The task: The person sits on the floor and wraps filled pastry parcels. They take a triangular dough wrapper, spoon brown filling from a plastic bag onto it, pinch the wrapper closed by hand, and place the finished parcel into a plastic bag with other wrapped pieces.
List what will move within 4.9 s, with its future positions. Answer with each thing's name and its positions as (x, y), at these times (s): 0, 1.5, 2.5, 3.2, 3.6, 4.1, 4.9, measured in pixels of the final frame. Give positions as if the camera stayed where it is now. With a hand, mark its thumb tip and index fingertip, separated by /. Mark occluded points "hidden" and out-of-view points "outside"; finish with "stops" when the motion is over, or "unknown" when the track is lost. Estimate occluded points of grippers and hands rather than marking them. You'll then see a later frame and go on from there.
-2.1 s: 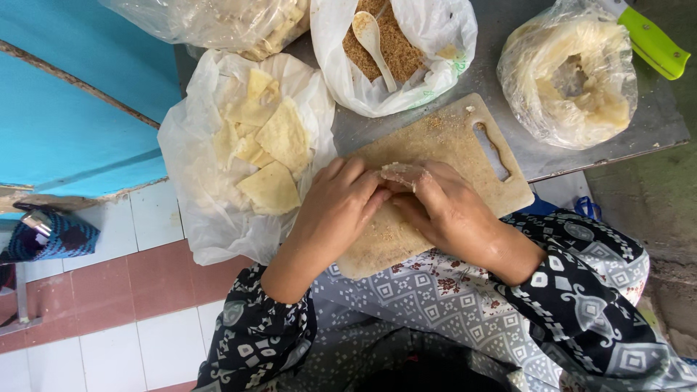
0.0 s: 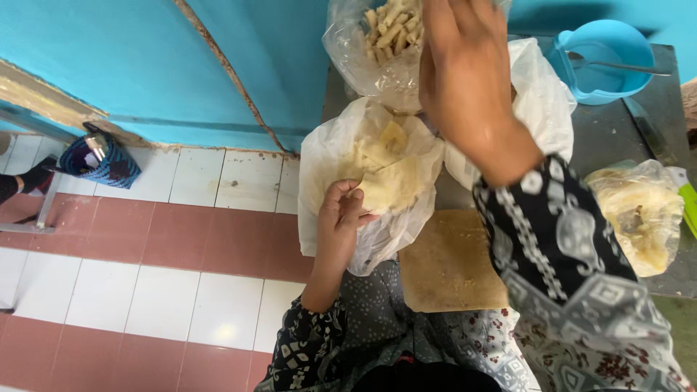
white plastic spoon: (488, 136) (488, 136) (488, 136) (488, 136) (488, 136) (498, 133) (491, 150)
pale dough wrapper: (381, 189) (480, 260) (474, 258) stops
left hand: (358, 192)/(362, 185) (457, 266)/(450, 253) (454, 254)/(452, 235) (449, 256)/(443, 236) (450, 254)/(444, 252) (452, 253)/(449, 248) (450, 260)/(447, 254)

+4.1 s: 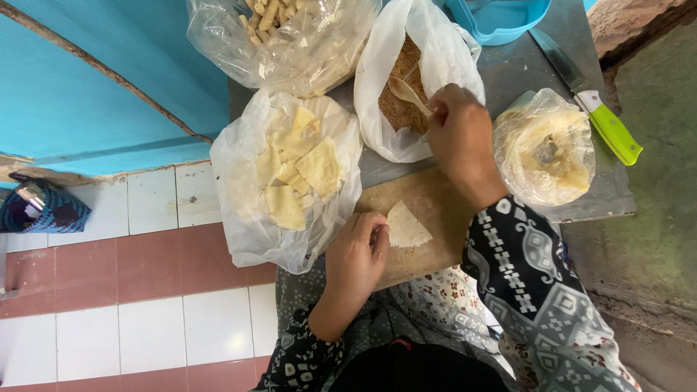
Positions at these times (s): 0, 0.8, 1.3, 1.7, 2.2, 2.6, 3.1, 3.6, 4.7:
white plastic spoon: (409, 95) (412, 112) (438, 193) (420, 227) (429, 252) (435, 123) stops
right hand: (436, 114)/(437, 101) (458, 110)/(454, 107) (500, 194)/(495, 188) (467, 251)/(460, 241) (435, 280)/(429, 269) (440, 203)/(445, 193) (418, 227)/(419, 215) (406, 236)/(406, 224) (406, 232)/(409, 224)

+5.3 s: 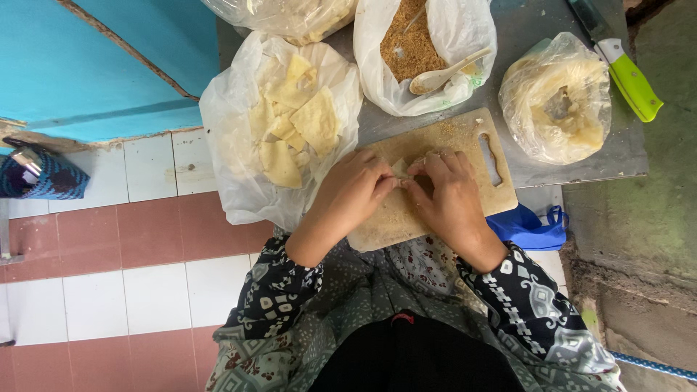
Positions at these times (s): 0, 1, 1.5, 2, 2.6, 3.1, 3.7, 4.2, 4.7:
pale dough wrapper: (400, 174) (398, 165) (386, 158) hidden hidden hidden hidden hidden hidden
pale dough wrapper: hidden hidden hidden hidden (310, 132) (356, 142) (349, 179) (344, 185) (272, 176)
small stack of dough wrappers: hidden hidden hidden hidden (301, 128) (284, 140) (273, 165) (273, 165) hidden
squarish yellow dough wrapper: hidden hidden hidden hidden hidden (364, 135) (356, 171) (361, 180) (339, 146)
left hand: (392, 181)/(383, 178) (373, 153)/(351, 105) (244, 160)/(191, 139) (240, 176)/(218, 155) (317, 163)/(301, 138) (263, 155)/(269, 141) (328, 189)/(340, 163) (334, 199)/(326, 181) (250, 189)/(247, 168)
right hand: (409, 185)/(413, 174) (412, 182)/(408, 144) (397, 160)/(384, 116) outside (326, 126)/(323, 89) (383, 131)/(376, 98) (359, 199)/(360, 179) (348, 172)/(343, 167) (348, 145)/(348, 129)

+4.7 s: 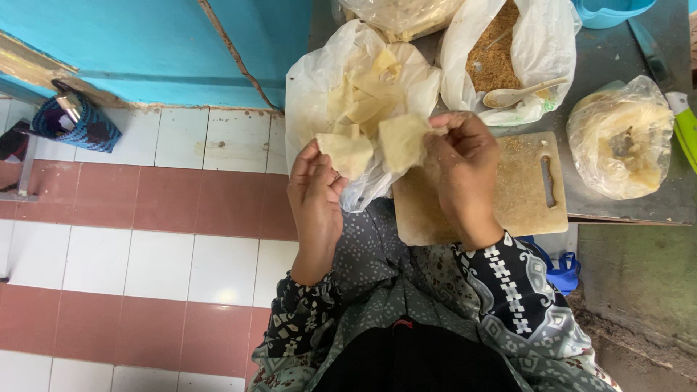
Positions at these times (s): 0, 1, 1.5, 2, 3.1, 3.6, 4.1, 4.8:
pale dough wrapper: (345, 154) (498, 196) (490, 193) (480, 192) (470, 194) stops
squarish yellow dough wrapper: (403, 142) (400, 65) stops
left hand: (324, 161)/(323, 141) (467, 201)/(468, 189) (470, 177)/(468, 172) (457, 182)/(455, 167) (444, 184)/(447, 167) (448, 184)/(445, 171) (450, 188)/(447, 184) (446, 185)/(446, 173)
right hand: (427, 137)/(433, 122) (529, 193)/(528, 178) (625, 155)/(608, 136) (646, 160)/(631, 156) (505, 205)/(483, 171) (545, 141)/(538, 122) (551, 87)/(553, 91) (557, 95)/(551, 95)

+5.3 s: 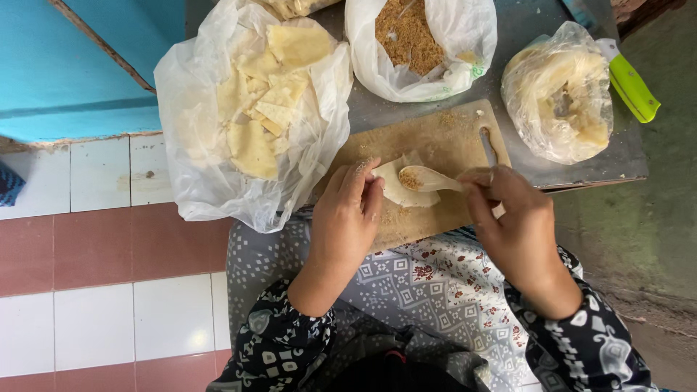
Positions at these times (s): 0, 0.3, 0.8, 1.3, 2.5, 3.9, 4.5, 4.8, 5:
white plastic spoon: (429, 180) (411, 193) (431, 55) (414, 13) stops
pale dough wrapper: (405, 183) (408, 179) (411, 182) (409, 179) (410, 172) stops
left hand: (377, 182)/(375, 160) (381, 185)/(372, 151) (388, 191)/(387, 147) (391, 194)/(395, 165) (400, 195)/(397, 183) (397, 186)/(396, 173) (394, 180)/(404, 162) (395, 176)/(399, 163) (396, 174)/(394, 164)
right hand: (473, 188)/(471, 179) (445, 248)/(430, 225) (447, 87)/(442, 55) (430, 205)/(439, 195) (420, 192)/(432, 187) (417, 191)/(437, 165) (416, 181)/(425, 155) (416, 185)/(433, 141) (410, 183)/(425, 132)

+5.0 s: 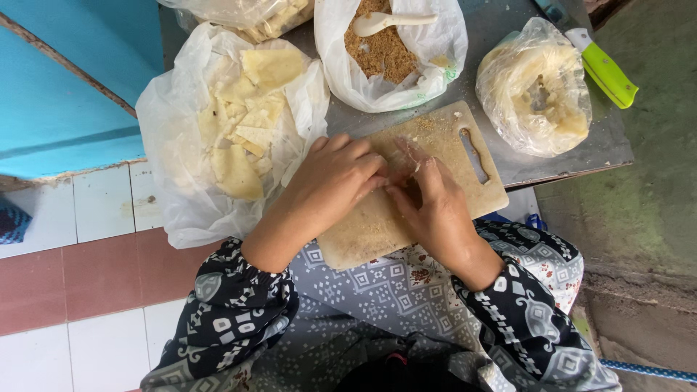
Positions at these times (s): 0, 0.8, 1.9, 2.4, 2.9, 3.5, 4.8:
pale dough wrapper: hidden hidden hidden hidden (288, 180) (357, 181) (374, 193)
left hand: (379, 183)/(376, 173) (382, 168)/(395, 103) (189, 123)/(183, 117) (87, 144)/(94, 134) (292, 195)/(282, 172) (342, 187)/(337, 169) (351, 208)/(368, 193)
right hand: (393, 191)/(401, 140) (398, 173)/(411, 120) unknown

